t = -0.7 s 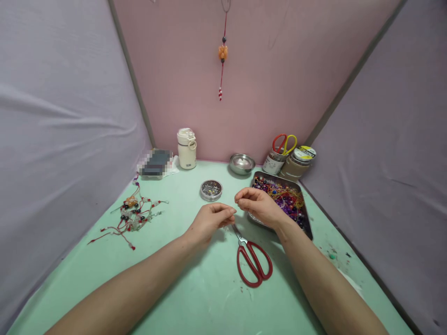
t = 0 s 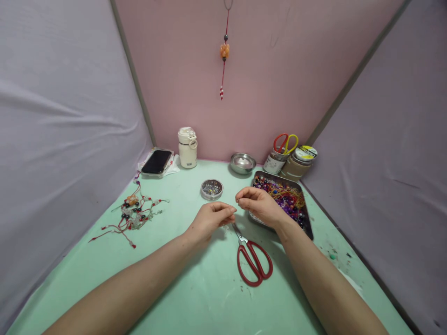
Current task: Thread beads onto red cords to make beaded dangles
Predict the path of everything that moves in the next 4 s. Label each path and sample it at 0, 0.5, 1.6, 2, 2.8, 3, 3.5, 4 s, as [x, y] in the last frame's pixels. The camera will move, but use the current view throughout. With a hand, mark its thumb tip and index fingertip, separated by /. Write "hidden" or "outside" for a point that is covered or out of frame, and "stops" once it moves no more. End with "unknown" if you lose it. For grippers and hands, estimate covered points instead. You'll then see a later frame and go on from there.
clear thread with small clear beads: [229, 225] [230, 225] [228, 217] [227, 214] [228, 211] [231, 210] [228, 211] [229, 214]
left hand: [238, 208]/[235, 212] [238, 208]/[235, 212] [235, 204]/[234, 208] [231, 201]/[232, 205] [225, 199]/[225, 197] [226, 201]/[227, 198] [226, 201]/[227, 200] [226, 202]/[228, 202]
right hand: [239, 201]/[237, 199] [238, 202]/[237, 199] [235, 203]/[233, 200] [231, 201]/[231, 202] [236, 198]/[232, 200] [236, 197]/[233, 200] [236, 201]/[231, 193] [236, 202]/[231, 192]

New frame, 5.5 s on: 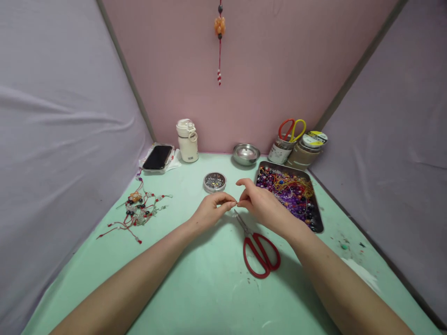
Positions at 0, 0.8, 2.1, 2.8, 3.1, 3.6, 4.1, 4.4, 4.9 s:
clear thread with small clear beads: [234, 213] [230, 207] [229, 206] [228, 207] [229, 206] [230, 206] [226, 197] [227, 203] [227, 203]
left hand: [234, 203]/[238, 205] [230, 198]/[232, 199] [229, 201]/[231, 203] [228, 202]/[230, 202] [230, 201]/[227, 196] [229, 195]/[227, 199] [215, 182]/[217, 185] [209, 174]/[209, 179] [215, 176]/[207, 180]
right hand: [241, 202]/[234, 185] [236, 201]/[236, 191] [235, 200]/[233, 203] [234, 203]/[232, 206] [235, 203]/[232, 206] [236, 202]/[233, 204] [245, 191]/[241, 192] [246, 184]/[247, 187] [248, 182]/[256, 182]

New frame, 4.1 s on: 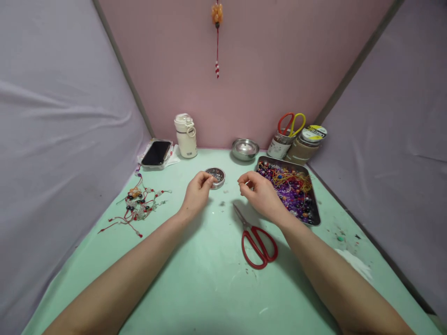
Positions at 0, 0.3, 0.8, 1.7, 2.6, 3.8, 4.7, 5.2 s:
clear thread with small clear beads: [225, 192] [225, 197] [225, 197] [225, 197] [230, 199] [233, 201] stops
left hand: [214, 177]/[215, 180] [207, 168]/[208, 174] [213, 171]/[205, 175] [222, 176]/[220, 179] [233, 191]/[231, 194] [235, 190]/[234, 192] [233, 187]/[230, 188] [234, 187]/[231, 188]
right hand: [243, 186]/[240, 186] [244, 178]/[245, 181] [246, 176]/[254, 177] [240, 183]/[245, 184] [234, 186]/[232, 181] [233, 184]/[233, 185] [231, 185]/[230, 186] [231, 184]/[229, 185]

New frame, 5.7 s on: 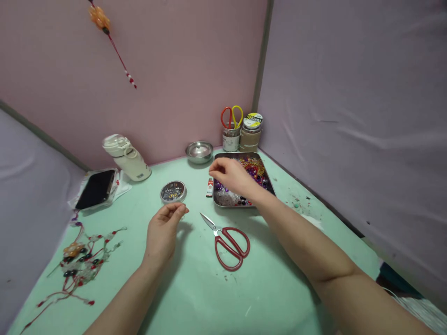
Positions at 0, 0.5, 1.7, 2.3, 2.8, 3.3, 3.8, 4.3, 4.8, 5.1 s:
clear thread with small clear beads: [185, 219] [187, 220] [187, 228] stops
left hand: [186, 204]/[184, 205] [189, 206]/[187, 207] [192, 211]/[194, 213] [192, 212]/[193, 215] stops
right hand: [212, 173]/[210, 175] [232, 187]/[229, 186] [195, 196]/[196, 197] [192, 201]/[193, 202] stops

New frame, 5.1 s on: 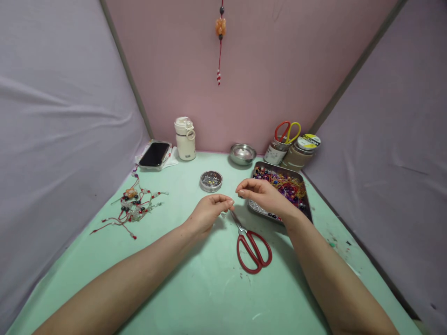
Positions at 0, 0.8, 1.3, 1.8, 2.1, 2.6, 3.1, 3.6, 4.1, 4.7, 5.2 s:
left hand: [237, 201]/[233, 205] [236, 201]/[233, 205] [237, 204]/[234, 208] [234, 197]/[231, 198] [234, 196]/[230, 198] [235, 195]/[230, 197] [233, 195]/[229, 198] stops
right hand: [239, 192]/[238, 193] [239, 193]/[237, 196] [236, 200]/[234, 202] [262, 191]/[258, 194] [266, 199]/[263, 200] [264, 200]/[262, 201] [265, 200]/[263, 202] [239, 190]/[236, 188] [237, 191]/[237, 188] stops

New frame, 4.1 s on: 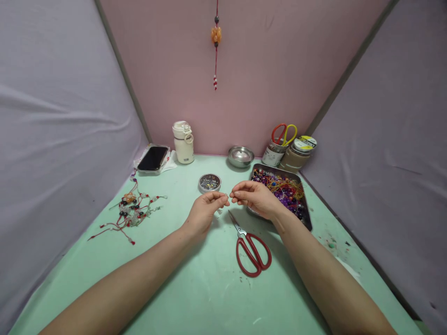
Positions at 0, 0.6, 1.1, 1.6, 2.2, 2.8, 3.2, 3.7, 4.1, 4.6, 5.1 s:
clear thread with small clear beads: [221, 210] [222, 211] [222, 211] [221, 211] [222, 211] [221, 209] [222, 208] [224, 207] [227, 203] [230, 208] [229, 209]
right hand: [235, 194]/[235, 191] [234, 195]/[234, 192] [234, 196]/[234, 193] [234, 196]/[235, 192] [233, 197]/[234, 193] [227, 197]/[226, 197] [229, 193]/[228, 195] [229, 193]/[228, 196] [231, 191]/[230, 194] [231, 189]/[228, 191] [226, 198]/[225, 199]

